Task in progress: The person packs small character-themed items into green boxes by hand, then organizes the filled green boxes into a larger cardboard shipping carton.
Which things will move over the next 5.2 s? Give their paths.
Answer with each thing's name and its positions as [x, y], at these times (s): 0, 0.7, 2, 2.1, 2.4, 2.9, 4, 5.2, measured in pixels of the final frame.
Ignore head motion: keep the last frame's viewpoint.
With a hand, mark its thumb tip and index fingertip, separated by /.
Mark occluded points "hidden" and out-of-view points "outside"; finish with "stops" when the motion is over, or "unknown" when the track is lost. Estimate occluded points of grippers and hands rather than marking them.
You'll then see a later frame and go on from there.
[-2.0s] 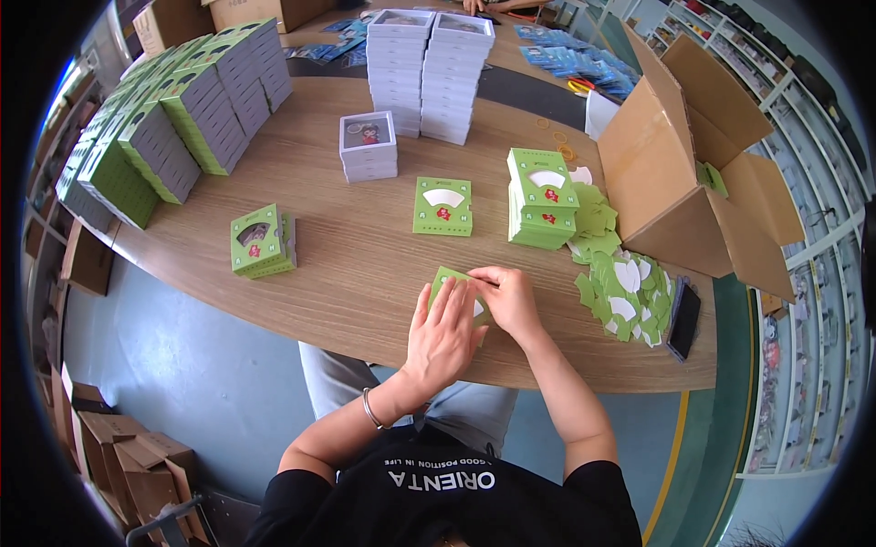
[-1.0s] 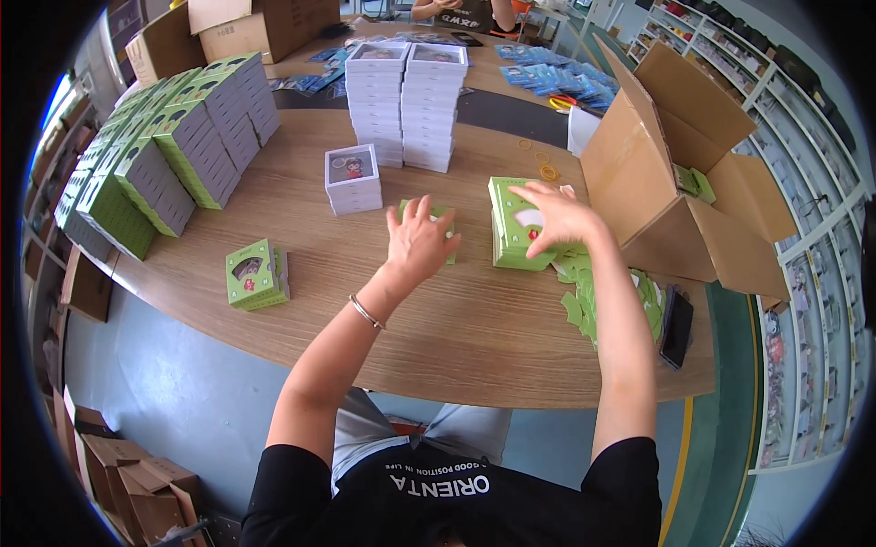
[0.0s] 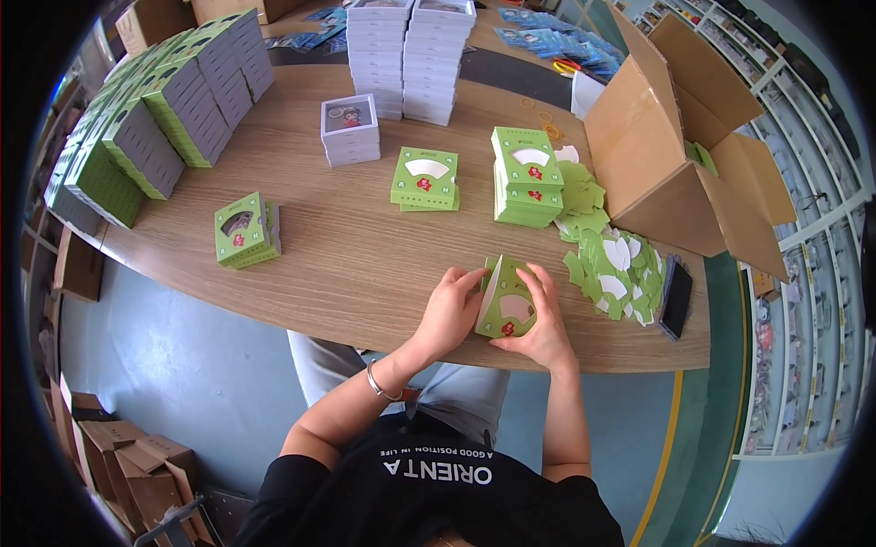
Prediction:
green paper box sleeve: [512, 301] [533, 315] [411, 269] [413, 267] [427, 260] [427, 169] stops
green paper box sleeve: [489, 284] [523, 292] [523, 292] [523, 292] [523, 292] [508, 302] [453, 307] [469, 259]
left hand: [477, 291]/[486, 264] [479, 295]/[494, 279] [468, 305]/[447, 250] [470, 304]/[450, 249] [463, 291]/[470, 254] [478, 220]/[475, 183] [450, 302]/[455, 297] [485, 291]/[506, 251]
right hand: [491, 344]/[518, 270] [506, 347]/[550, 288] [453, 249]/[449, 245] [455, 248]/[451, 244] [513, 278]/[515, 244] [490, 344]/[512, 262] [457, 313]/[468, 252] [534, 195]/[510, 126]

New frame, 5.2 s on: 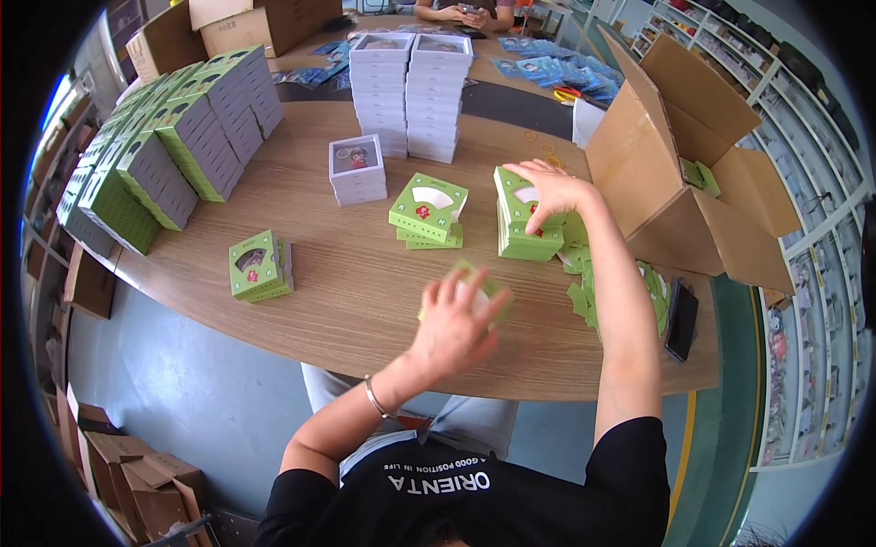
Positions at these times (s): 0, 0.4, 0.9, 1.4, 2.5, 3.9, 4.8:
green paper box sleeve: [468, 295] [431, 198] [413, 168] stops
green paper box sleeve: [528, 197] [547, 221] [520, 312] [488, 339] [442, 320] [415, 149] [416, 145]
left hand: [486, 324]/[505, 286] [460, 210]/[451, 179] [486, 309]/[492, 288] [463, 336]/[469, 326] [449, 326]/[432, 288] [451, 142]/[435, 130] [484, 320]/[499, 297]
right hand: [532, 227]/[506, 160] [536, 267]/[540, 190] [499, 352]/[524, 268] [474, 373]/[493, 304] [449, 299]/[451, 290] [438, 284]/[441, 237] [515, 362]/[530, 297]

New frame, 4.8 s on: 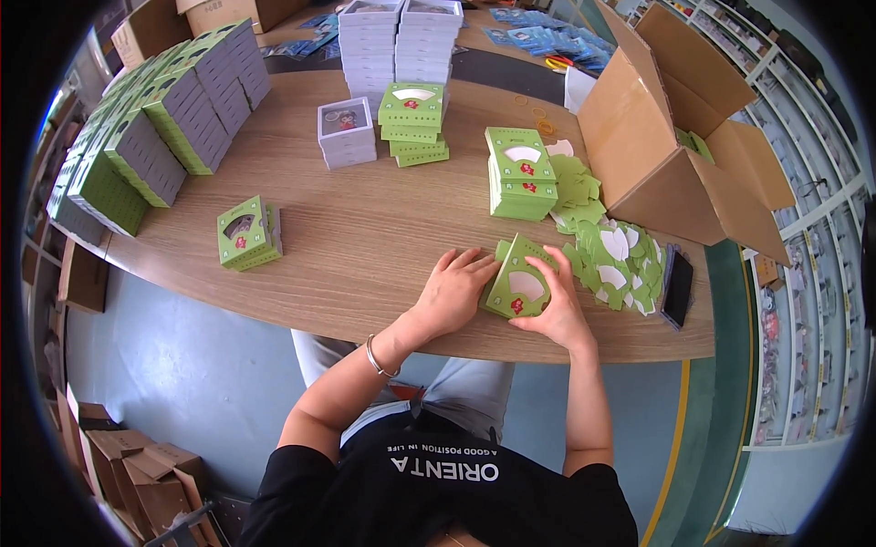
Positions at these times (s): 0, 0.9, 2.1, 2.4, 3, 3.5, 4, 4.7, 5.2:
green paper box sleeve: [521, 280] [427, 303] [436, 240] [397, 189] [381, 193] stops
green paper box sleeve: [502, 252] [502, 252] [511, 279] [497, 293] [488, 281] [465, 281] [407, 297] [425, 287] [433, 281]
left hand: [481, 282]/[496, 258] [438, 292]/[439, 289] [468, 264]/[464, 222] [440, 204]/[436, 181] [458, 281]/[464, 262] [455, 289]/[455, 271] [417, 293]/[421, 285] [450, 291]/[429, 245] [425, 285]/[411, 249]
right hand: [512, 325]/[527, 258] [444, 317]/[457, 250] [502, 312]/[513, 252] [492, 334]/[498, 260] [481, 324]/[503, 252] [456, 329]/[471, 256] [420, 300]/[416, 249] [436, 245]/[432, 239] [441, 279]/[439, 238]

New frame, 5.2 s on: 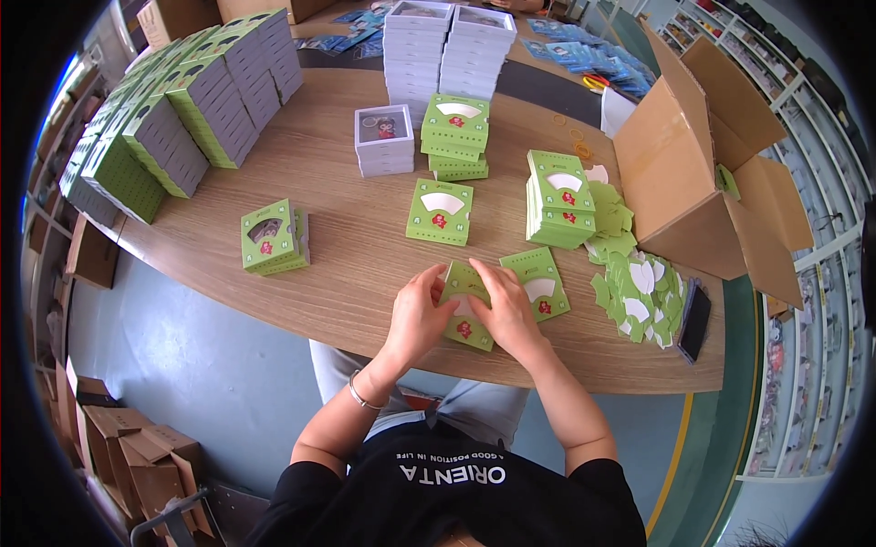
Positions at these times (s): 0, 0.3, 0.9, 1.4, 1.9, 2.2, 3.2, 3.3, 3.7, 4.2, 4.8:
green paper box sleeve: [467, 305] [462, 308] [462, 296] [448, 219] stops
green paper box sleeve: [538, 283] [538, 283] [529, 285] [527, 305] [500, 325] [501, 327] [482, 324] [485, 323] [496, 301] [509, 288] [446, 191]
green paper box sleeve: [563, 182] [563, 182] [563, 182] [563, 182] [563, 182] [563, 182] [563, 182] [563, 182] [563, 182] [563, 182] [581, 202]
left hand: [454, 305]/[442, 267] [465, 315]/[458, 279] [496, 325]/[495, 275] [470, 242]/[479, 209] [483, 311]/[482, 277] [483, 297]/[489, 276] [471, 302]/[475, 296] [474, 298]/[476, 292] [483, 284]/[474, 255] [522, 321]/[526, 274] [462, 207]/[464, 176]
right hand: [470, 299]/[473, 259] [465, 293]/[469, 260] [518, 294]/[509, 265] [513, 343]/[522, 273] [487, 359]/[502, 282] [480, 356]/[503, 276] [484, 310]/[496, 267] [488, 302]/[497, 269] [497, 272]/[497, 265] [537, 240]/[537, 208] [570, 249]/[579, 171]

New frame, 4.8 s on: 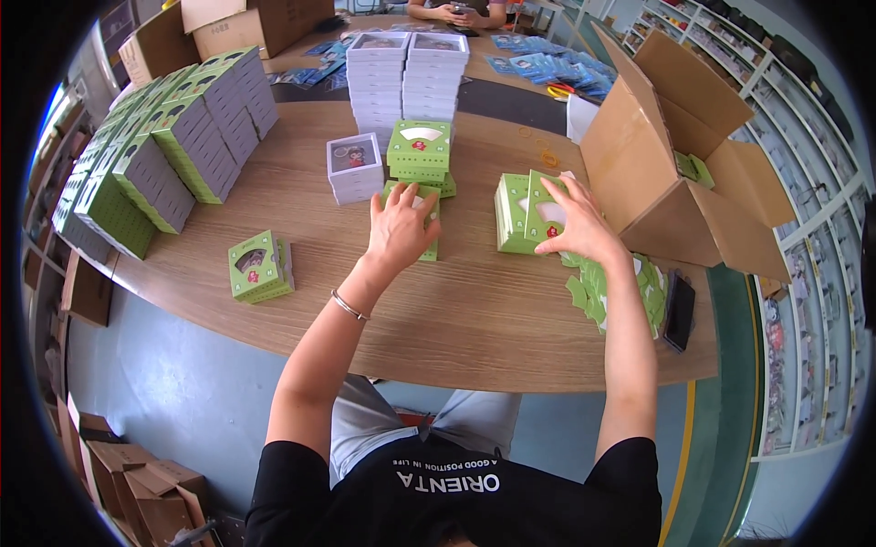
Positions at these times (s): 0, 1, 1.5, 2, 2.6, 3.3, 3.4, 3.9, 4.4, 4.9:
green paper box sleeve: [547, 209] [448, 333] [460, 329] [456, 304] [472, 285] [416, 209] stops
green paper box sleeve: [515, 209] [515, 209] [515, 209] [515, 209] [537, 207] [474, 326] [469, 329] [443, 343] [455, 340] [468, 310]
left hand: [436, 225]/[435, 196] [449, 323]/[456, 325] [458, 314]/[459, 312] [494, 336]/[476, 284] [478, 319]/[501, 271] [472, 301]/[472, 274] [455, 306]/[450, 287] [449, 332]/[449, 327] [461, 319]/[460, 319] [502, 345]/[479, 290]
right hand: [542, 256]/[544, 180] [445, 368]/[462, 294] [471, 317]/[472, 292] [485, 284]/[482, 278] [541, 247]/[523, 177] [465, 357]/[493, 272] [461, 362]/[487, 279] [449, 367]/[453, 297] [472, 318]/[471, 297] [487, 292]/[479, 284]

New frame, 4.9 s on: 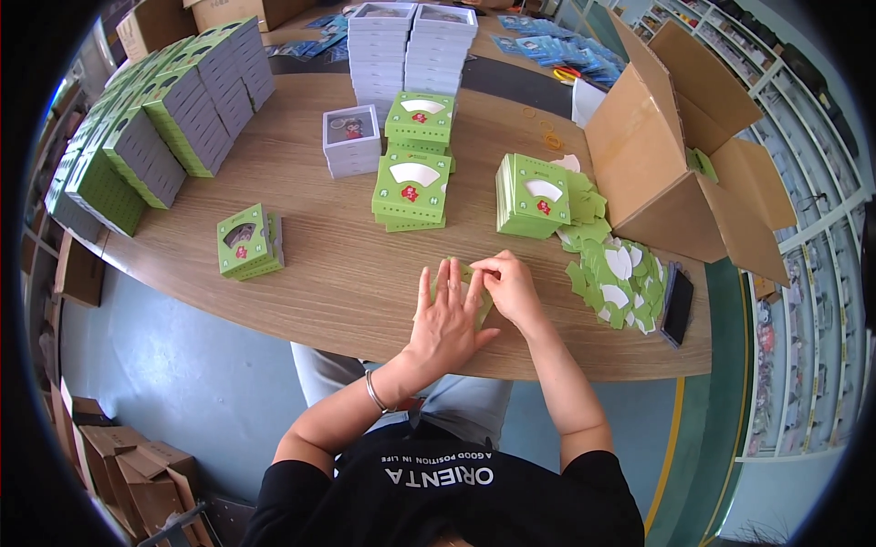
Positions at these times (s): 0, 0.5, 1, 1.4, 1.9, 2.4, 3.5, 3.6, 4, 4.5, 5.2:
green paper box sleeve: [463, 293] [464, 297] [403, 187] stops
green paper box sleeve: [541, 190] [538, 187] [518, 258] [467, 305] [453, 317] [454, 328] [458, 214] [446, 192] [419, 153] [417, 161] [417, 161]
green paper box sleeve: hidden hidden [539, 190] [539, 190] [539, 190] [539, 190] [539, 190] [539, 190] [537, 189] [537, 189] [475, 309]
left hand: [496, 329]/[473, 271] [488, 328]/[509, 293] [463, 204]/[464, 174] [446, 291]/[443, 276] [444, 319]/[445, 307] [455, 307]/[453, 305] [475, 271]/[504, 230] [466, 246]/[492, 204] [465, 164]/[458, 129] [481, 281]/[493, 253] [448, 306]/[454, 284]
right hand: [482, 273]/[474, 265] [544, 229]/[526, 158] [502, 303]/[523, 209] [457, 349]/[487, 260] [451, 359]/[464, 277] [460, 317]/[470, 274] [549, 241]/[556, 219] [547, 235]/[559, 202] [539, 224]/[521, 151] [540, 230]/[524, 154] [466, 353]/[483, 268]

